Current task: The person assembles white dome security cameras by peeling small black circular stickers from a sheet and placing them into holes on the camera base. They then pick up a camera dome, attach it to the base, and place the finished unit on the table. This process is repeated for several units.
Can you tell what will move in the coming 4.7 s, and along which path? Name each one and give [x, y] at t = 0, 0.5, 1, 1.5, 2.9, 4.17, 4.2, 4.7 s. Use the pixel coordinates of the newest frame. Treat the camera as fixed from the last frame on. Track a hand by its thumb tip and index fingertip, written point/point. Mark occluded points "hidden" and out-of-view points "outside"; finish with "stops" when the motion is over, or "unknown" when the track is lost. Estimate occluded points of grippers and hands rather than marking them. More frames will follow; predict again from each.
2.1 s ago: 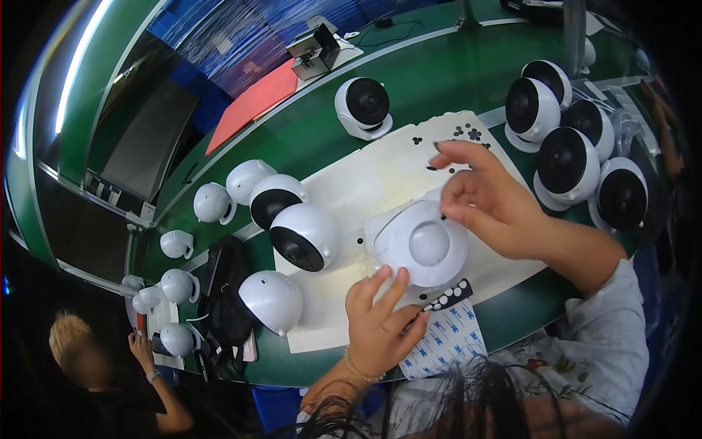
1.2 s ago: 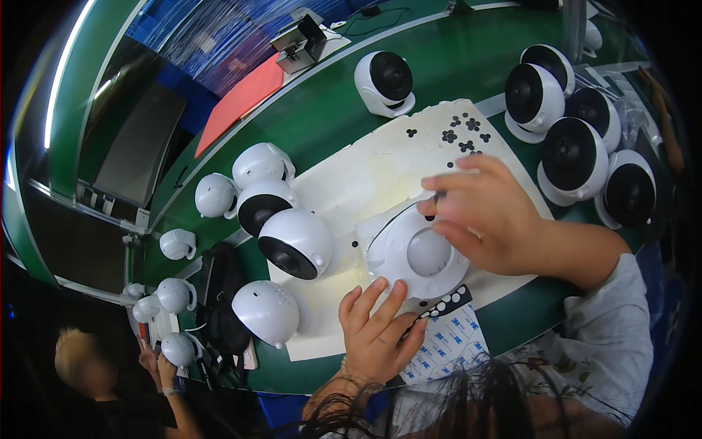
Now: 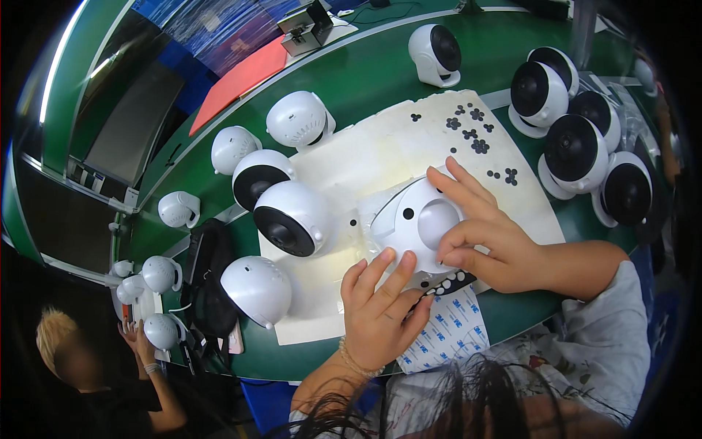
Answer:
black sticker sheet: [448, 284] [445, 285] [442, 296] [458, 297] [458, 291] [427, 280] stops
white dome camera: [292, 218] [292, 218] [292, 218] [292, 218] [292, 218] [286, 227] [284, 230] [230, 269]
white dome camera: [298, 119] [298, 119] [298, 119] [298, 119] [415, 64] [329, 165] [326, 168] [317, 168]
left hand: [420, 300]/[415, 295] [420, 298]/[415, 293] [422, 305]/[414, 297] [422, 315]/[418, 307] [432, 308]/[425, 302] [318, 242]/[283, 199] [313, 247]/[281, 203] [252, 281]/[220, 245]
right hand: [451, 263]/[447, 258] [453, 273]/[445, 257] [470, 307]/[454, 276] [472, 306]/[457, 285] [404, 82]/[444, 35] [344, 171]/[319, 131] [344, 176]/[319, 131] [332, 179]/[317, 143]

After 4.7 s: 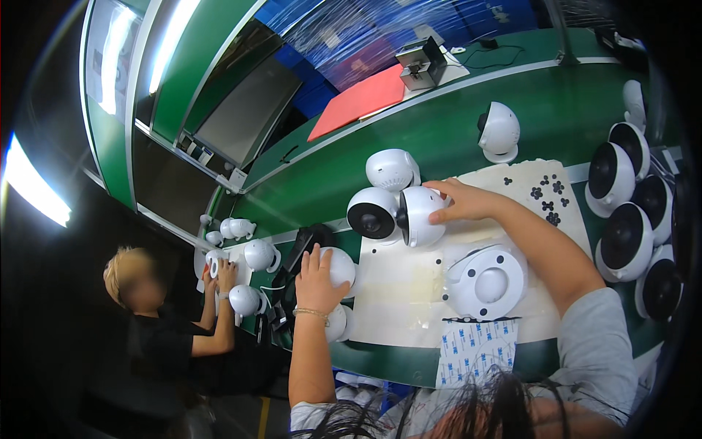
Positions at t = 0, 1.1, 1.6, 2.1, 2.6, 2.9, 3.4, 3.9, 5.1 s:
white dome camera: [422, 215] [364, 271] [367, 282] [340, 294] stops
white dome camera: [499, 132] [503, 99] [406, 228] [397, 229] [376, 233] [368, 229] [375, 224] [371, 220] [373, 226]
white dome camera: [392, 170] [392, 170] [392, 170] [456, 149] [456, 139] [449, 135] [425, 200] [420, 208] [422, 216]
left hand: [346, 285]/[329, 250] [390, 284]/[381, 260] [393, 288]/[387, 262] [413, 259]/[415, 224] [384, 260]/[383, 226] [380, 256]/[369, 220] [396, 251]/[386, 214] [385, 243]/[380, 205] [461, 338]/[456, 325]
right hand: [432, 224]/[426, 188] [498, 117]/[526, 88] [437, 238]/[421, 198] [461, 174]/[478, 123] [460, 167]/[480, 114] [453, 168]/[473, 114] [444, 226]/[437, 168] [449, 226]/[434, 176] [497, 300]/[482, 283]

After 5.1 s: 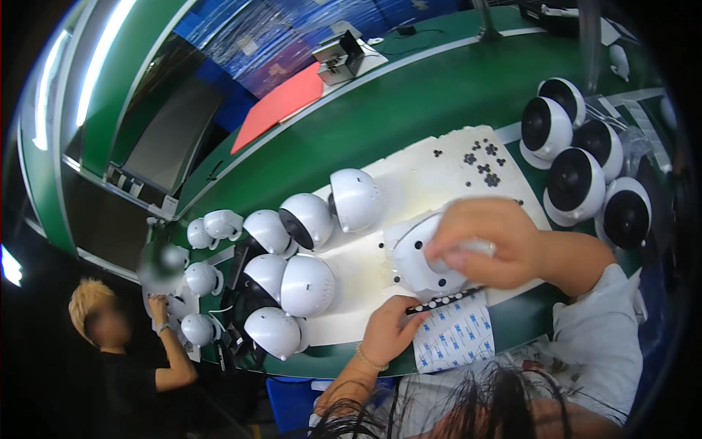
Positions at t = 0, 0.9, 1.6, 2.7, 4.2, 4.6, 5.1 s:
white dome camera: [426, 255] [426, 255] [426, 255] [426, 255] [426, 255] [426, 255] [440, 251]
black sticker sheet: [441, 302] [431, 339] [431, 332] [433, 331] [439, 323] [419, 316] [420, 317]
left hand: [428, 315]/[419, 303] [458, 361]/[455, 357] [462, 333]/[467, 325] [463, 331]/[469, 331] [462, 326]/[466, 325] [442, 319]/[444, 320] [441, 321]/[442, 321]
right hand: [461, 261]/[439, 247] [489, 330]/[480, 327] [479, 328]/[474, 313] [480, 330]/[473, 318] [487, 300]/[481, 294] [484, 259]/[478, 252] [479, 263]/[475, 258]

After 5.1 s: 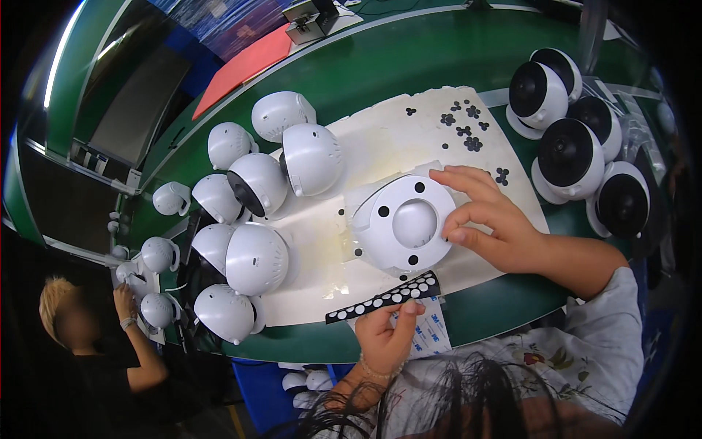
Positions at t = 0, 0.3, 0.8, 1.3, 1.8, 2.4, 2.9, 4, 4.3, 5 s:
white dome camera: [406, 223] [407, 224] [414, 225] [426, 228] [436, 236] [493, 62] [504, 23] stops
black sticker sheet: [384, 300] [382, 298] [376, 295] [374, 293] [374, 293] [379, 296] [366, 300] [375, 294] [379, 292] [367, 305]
white dome camera: [283, 115] [283, 115] [283, 115] [283, 115] [283, 115] [283, 115] [283, 115] [389, 69] [391, 221] [406, 215]
left hand: [408, 304]/[410, 304] [405, 303]/[407, 303] [397, 300]/[400, 300] [394, 298]/[397, 298] [394, 299]/[396, 301] [399, 305]/[402, 305] [382, 311]/[384, 310] [396, 302]/[397, 303] [398, 300]/[399, 301] [385, 317]/[386, 319]
right hand: [454, 239]/[449, 232] [455, 244]/[450, 235] [458, 251]/[451, 240] [455, 243]/[446, 230] [440, 234]/[430, 223] [455, 103]/[449, 90] [447, 87]/[451, 84] [423, 83]/[442, 36] [441, 215]/[415, 137] [435, 228]/[403, 176]

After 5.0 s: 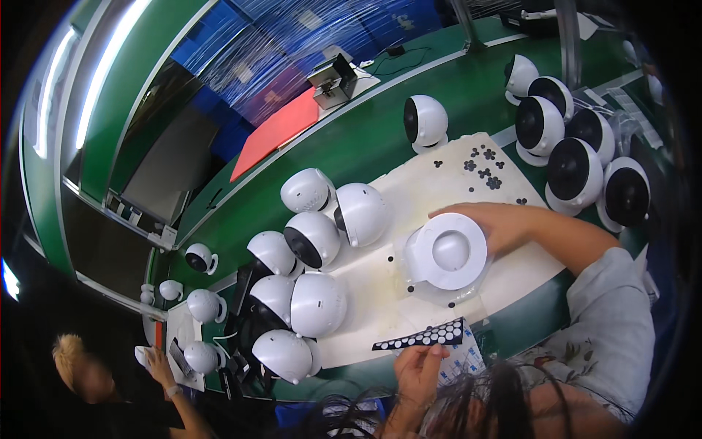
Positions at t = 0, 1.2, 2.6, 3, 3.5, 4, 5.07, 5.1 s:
black sticker sheet: [420, 337] [428, 326] [452, 342] [451, 343] [449, 343] [453, 338] [430, 342] [431, 341]
white dome camera: [426, 122] [399, 177] [331, 367] stops
white dome camera: [307, 191] [307, 191] [307, 191] [384, 109] [344, 184] [362, 295] [381, 312] [381, 312]
left hand: [437, 346]/[438, 348] [444, 337]/[443, 337] [473, 355]/[473, 343] [466, 355]/[468, 344] [470, 355]/[471, 343] [471, 352]/[474, 341] [452, 339]/[453, 329] [452, 338]/[453, 328]
right hand: [474, 259]/[442, 219] [470, 215]/[437, 67] [369, 142]/[365, 93] [379, 127]/[397, 82] [378, 184]/[350, 130] [400, 309]/[337, 267] [485, 345]/[464, 317] [484, 344]/[464, 316]

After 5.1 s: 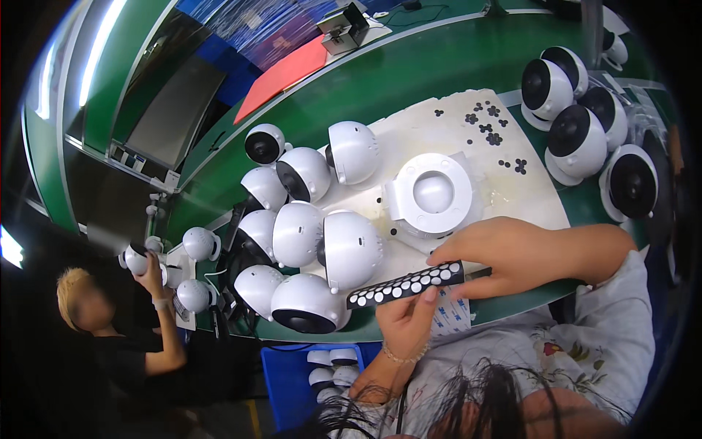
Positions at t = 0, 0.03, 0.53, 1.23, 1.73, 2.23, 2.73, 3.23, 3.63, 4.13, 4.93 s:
black sticker sheet: [406, 285] [407, 285] [405, 277] [407, 264] [411, 273] [412, 273] [414, 276] [374, 336] [352, 329] [450, 319] [455, 298]
left hand: [429, 287]/[432, 277] [429, 287]/[433, 277] [429, 280]/[435, 270] [427, 269]/[431, 268] [432, 279]/[435, 275] [434, 280]/[436, 274] [434, 284]/[438, 278] [342, 378]/[357, 332] [336, 322]/[352, 285] [355, 339]/[352, 305] [436, 307]/[417, 284]
right hand: [460, 296]/[442, 262] [459, 295]/[442, 262] [470, 270]/[460, 258] [459, 167]/[457, 165] [454, 164]/[452, 165] [464, 176]/[456, 163] [449, 168]/[441, 176] [479, 213]/[457, 211] [439, 340]/[406, 320] [480, 291]/[456, 267] [477, 273]/[466, 254]

